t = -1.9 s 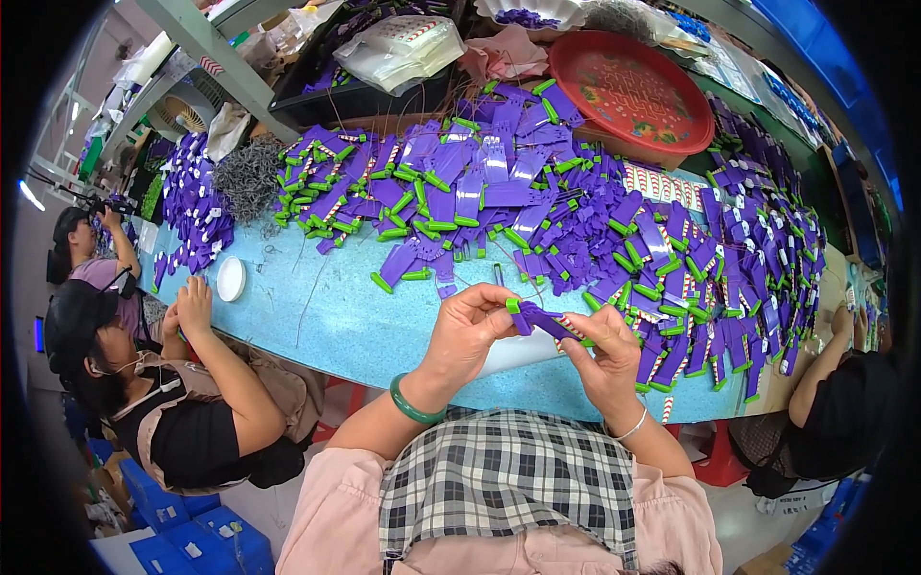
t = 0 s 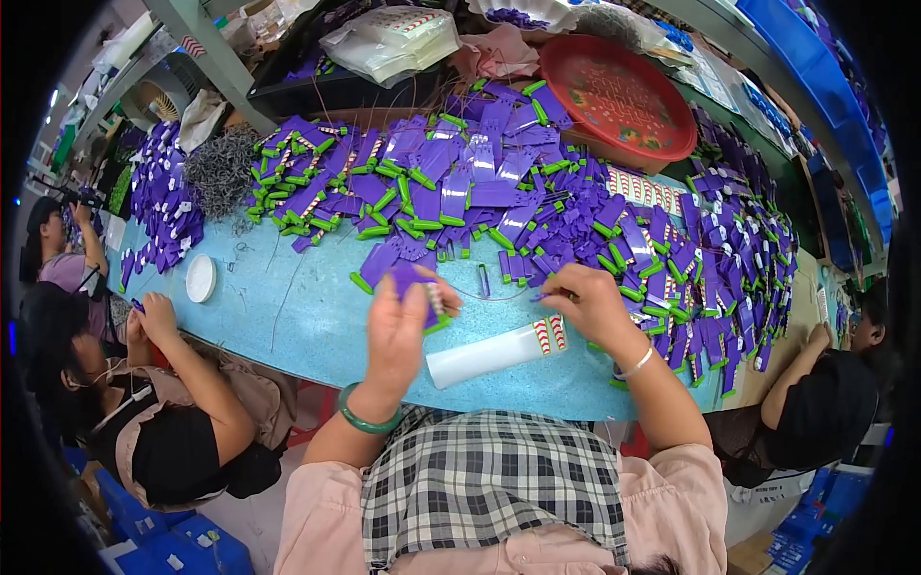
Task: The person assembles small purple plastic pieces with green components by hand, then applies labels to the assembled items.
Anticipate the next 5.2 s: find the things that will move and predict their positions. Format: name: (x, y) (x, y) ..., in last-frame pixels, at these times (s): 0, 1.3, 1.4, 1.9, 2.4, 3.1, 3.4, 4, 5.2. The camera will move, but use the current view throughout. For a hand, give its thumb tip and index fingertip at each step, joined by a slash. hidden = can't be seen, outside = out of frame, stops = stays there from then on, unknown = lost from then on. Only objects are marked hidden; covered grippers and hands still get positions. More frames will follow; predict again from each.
purple piece with green tip and striped label: (419, 299) (530, 348) (532, 347) (630, 239) hidden hidden hidden hidden hidden
purple piece with green tip: hidden hidden hidden hidden (486, 302) (501, 338) (500, 316) (511, 322) (541, 356)
purple piece with green tip: hidden hidden hidden hidden (511, 296) (492, 315) stops
red and white striped sticker: (543, 336) (543, 336) (543, 336) (543, 336) (529, 356) (526, 350) (545, 325) (534, 329) (556, 369)
left hand: (421, 286)/(434, 280) (542, 353)/(535, 350) (547, 352)/(541, 353) (497, 201)/(495, 192) (491, 306)/(499, 289) (523, 350)/(521, 350) (510, 331)/(518, 314) (510, 344)/(525, 302) (539, 355)/(536, 364)
right hand: (549, 302)/(548, 291) (537, 334)/(550, 336) (537, 335)/(551, 336) (624, 280)/(630, 267) (532, 347)/(535, 339) (541, 341)/(545, 326) (532, 337)/(540, 329) (524, 342)/(533, 333) (568, 321)/(526, 312)

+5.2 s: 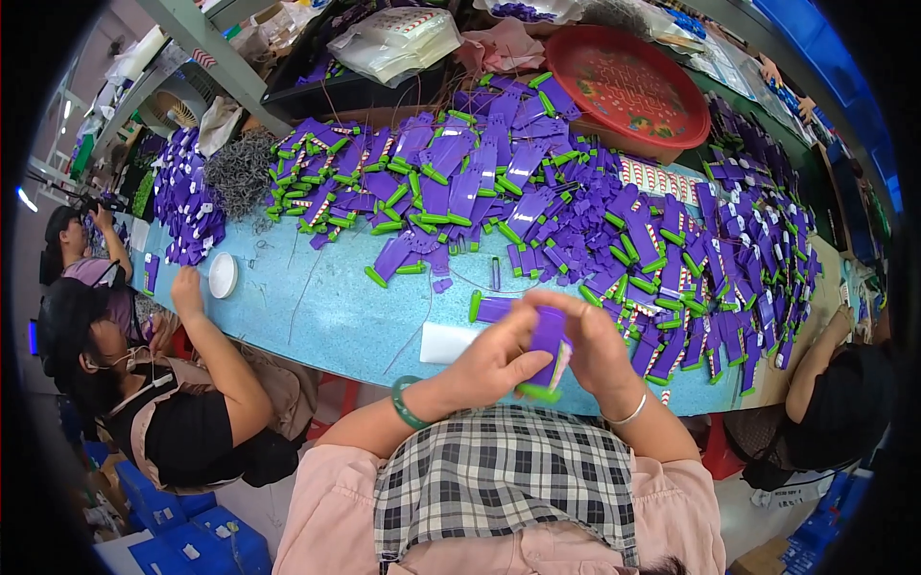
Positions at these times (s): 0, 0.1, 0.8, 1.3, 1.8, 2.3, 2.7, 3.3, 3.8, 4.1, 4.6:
purple piece with green tip: (547, 349) (526, 342) (544, 366) (568, 315) (542, 329) (553, 325) (554, 337) (540, 340) (482, 329) (419, 270) (503, 303)
purple piece with green tip: hidden hidden hidden hidden (521, 334) (518, 317) (520, 334) (505, 326) (477, 328) (415, 264) (500, 297)
red and white striped sticker: (561, 362) (547, 339) (558, 347) (585, 311) (578, 318) (570, 325) (567, 331) (550, 334) (486, 302) (440, 278) hidden
left hand: (546, 349)/(543, 357) (530, 343)/(529, 336) (522, 374)/(527, 372) (500, 285)/(505, 276) (517, 351)/(524, 322) (510, 316)/(512, 303) (508, 335)/(515, 321) (522, 347)/(527, 329) (496, 331)/(485, 330) (431, 273)/(425, 263) (530, 303)/(528, 298)
right hand: (574, 313)/(533, 305) (574, 309)/(542, 295) (548, 359)/(555, 396) (566, 332)/(560, 312) (543, 349)/(536, 324) (564, 341)/(564, 314) (569, 355)/(559, 323) (533, 367)/(538, 339) (562, 314)/(568, 305) (575, 249)/(575, 242) (551, 321)/(555, 308)

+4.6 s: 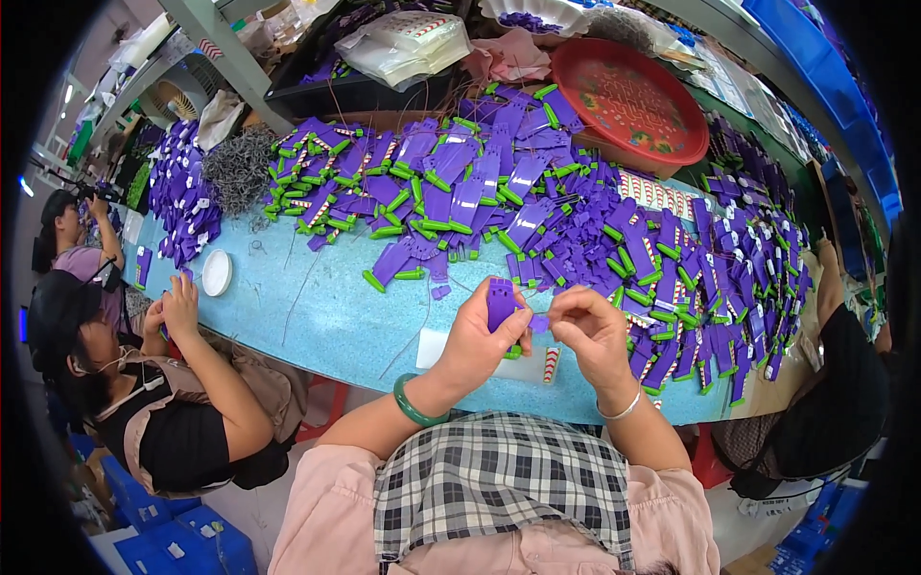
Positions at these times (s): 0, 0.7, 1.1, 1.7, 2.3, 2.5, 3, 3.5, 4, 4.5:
white sticker backing sheet: (497, 361) (497, 361) (497, 361) (514, 343) (450, 349) stops
purple piece with green tip: (502, 312) (534, 347) (630, 319) hidden hidden hidden hidden hidden hidden hidden
purple piece with green tip: (504, 318) (504, 318) (514, 324) (461, 307) (514, 332) (514, 328) (519, 316) (520, 321) (520, 323) (532, 353)
purple piece with green tip: (499, 306) (584, 322) (624, 329) hidden hidden hidden hidden hidden hidden hidden
red and white striped sticker: (551, 365) (551, 365) (551, 365) (557, 329) (540, 347) (541, 338) (543, 321) (539, 328) (542, 330) (532, 351)
left hand: (529, 312)/(527, 307) (543, 354)/(536, 351) (526, 340)/(520, 322) (481, 318)/(485, 304) (529, 349)/(532, 338) (535, 347)/(534, 347) (516, 332)/(529, 299) (516, 344)/(533, 304) (533, 349)/(543, 321) (533, 325)/(543, 358)
right hand: (549, 331)/(553, 318) (543, 340)/(556, 334) (644, 283)/(650, 279) (555, 339)/(558, 316) (554, 348)/(556, 339) (552, 339)/(558, 317) (540, 330)/(544, 330) (537, 335)/(543, 330) (536, 338)/(547, 336) (523, 356)/(530, 317)

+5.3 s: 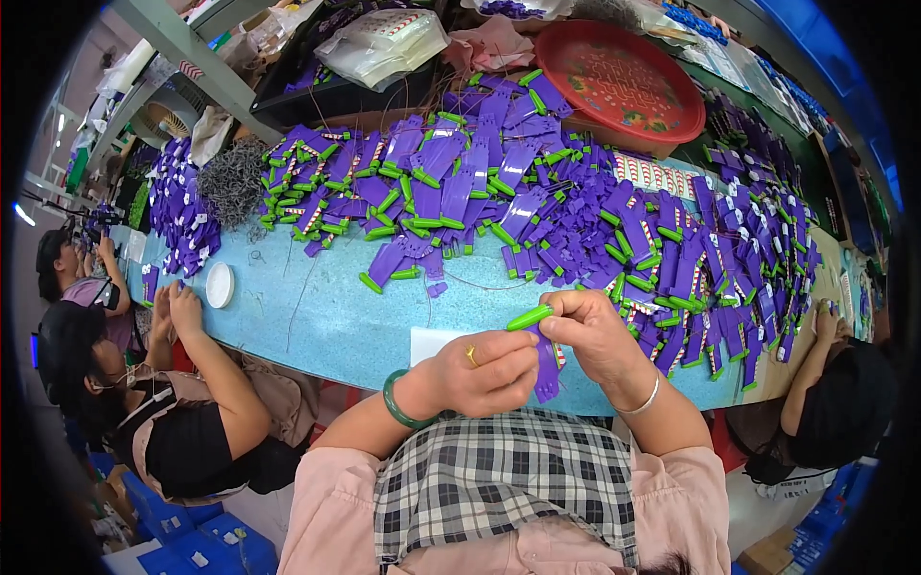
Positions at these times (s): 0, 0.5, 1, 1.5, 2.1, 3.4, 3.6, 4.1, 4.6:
purple piece with green tip: (541, 354) (544, 348) (567, 299) (543, 331) (520, 352) (541, 329) (542, 332) (523, 324) (546, 303)
purple piece with green tip: hidden (516, 219) (516, 220) (518, 327) (515, 354) (536, 333) (537, 336) (519, 327) (545, 304)
red and white striped sticker: (558, 354) (556, 339) (583, 297) (554, 325) hidden hidden hidden hidden (561, 307)
left hand: (522, 362)/(527, 369) (528, 351)/(529, 345) (503, 268)/(511, 261) (505, 326)/(512, 308) (521, 361)/(517, 349) (543, 342)/(542, 332) (546, 347)/(539, 336) (534, 316)/(541, 324) (552, 298)/(557, 292)
right hand: (540, 320)/(547, 340) (564, 338)/(562, 335) (572, 320)/(571, 283) (566, 344)/(555, 315) (538, 361)/(540, 345) (557, 328)/(560, 314) (552, 327)/(566, 317) (552, 311)/(553, 289) (574, 310)/(588, 262)

